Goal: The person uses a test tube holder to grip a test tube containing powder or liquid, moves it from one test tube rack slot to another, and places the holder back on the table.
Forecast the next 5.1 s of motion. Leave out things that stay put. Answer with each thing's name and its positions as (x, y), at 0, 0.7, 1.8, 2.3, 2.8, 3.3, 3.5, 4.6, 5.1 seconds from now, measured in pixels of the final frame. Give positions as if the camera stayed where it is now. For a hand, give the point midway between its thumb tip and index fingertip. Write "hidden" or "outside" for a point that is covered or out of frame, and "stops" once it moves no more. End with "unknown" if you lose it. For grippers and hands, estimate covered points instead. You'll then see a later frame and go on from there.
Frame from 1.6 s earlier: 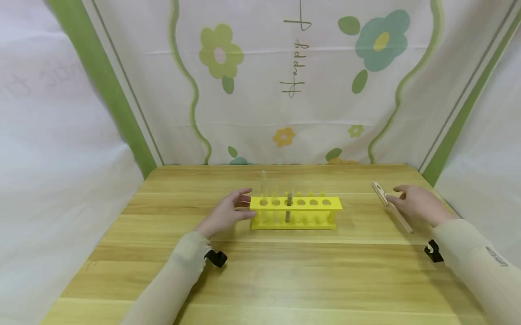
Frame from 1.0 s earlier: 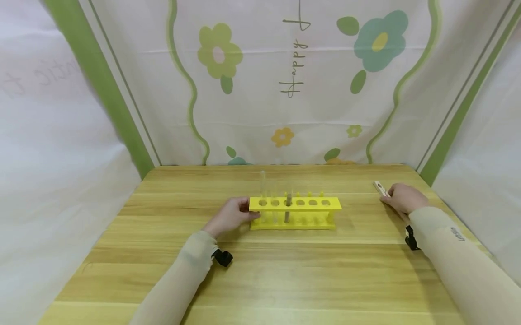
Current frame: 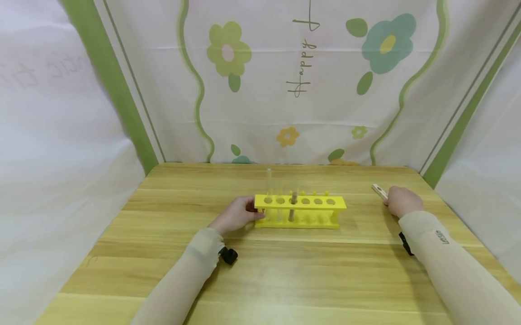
wooden test tube holder: (384, 196) (385, 197) (349, 174) (329, 181) (319, 180) (316, 182) (316, 183) (311, 198) (311, 197)
right hand: (391, 205) (394, 205) (355, 176) (335, 183) (324, 181) (321, 184) (321, 186) (317, 199) (317, 200)

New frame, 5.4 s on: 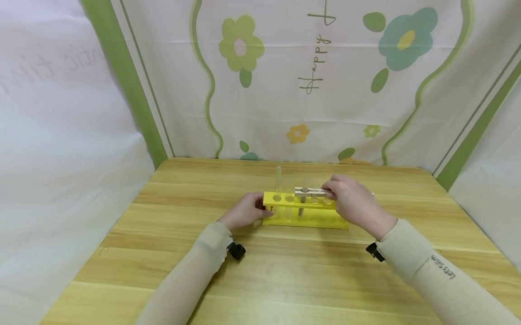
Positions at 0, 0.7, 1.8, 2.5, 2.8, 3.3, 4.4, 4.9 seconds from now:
wooden test tube holder: (322, 192) (329, 176) (345, 169) (341, 178) (340, 181) (336, 185) (332, 195) (332, 196)
glass test tube with dark powder: (304, 193) (309, 180) (324, 172) (322, 180) (321, 182) (319, 188) (315, 197) (315, 198)
right hand: (328, 195) (336, 178) (353, 172) (350, 181) (349, 183) (344, 190) (340, 198) (340, 199)

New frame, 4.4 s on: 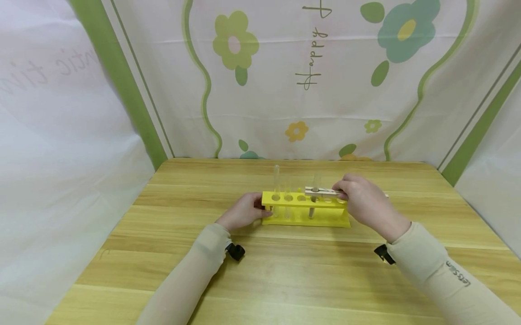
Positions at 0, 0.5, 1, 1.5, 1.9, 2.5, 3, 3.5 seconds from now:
wooden test tube holder: (331, 193) (331, 194) (331, 194) (333, 189) (334, 184) (340, 171) (352, 162) (367, 160)
right hand: (340, 196) (340, 197) (339, 197) (341, 192) (343, 186) (350, 174) (363, 165) (374, 166)

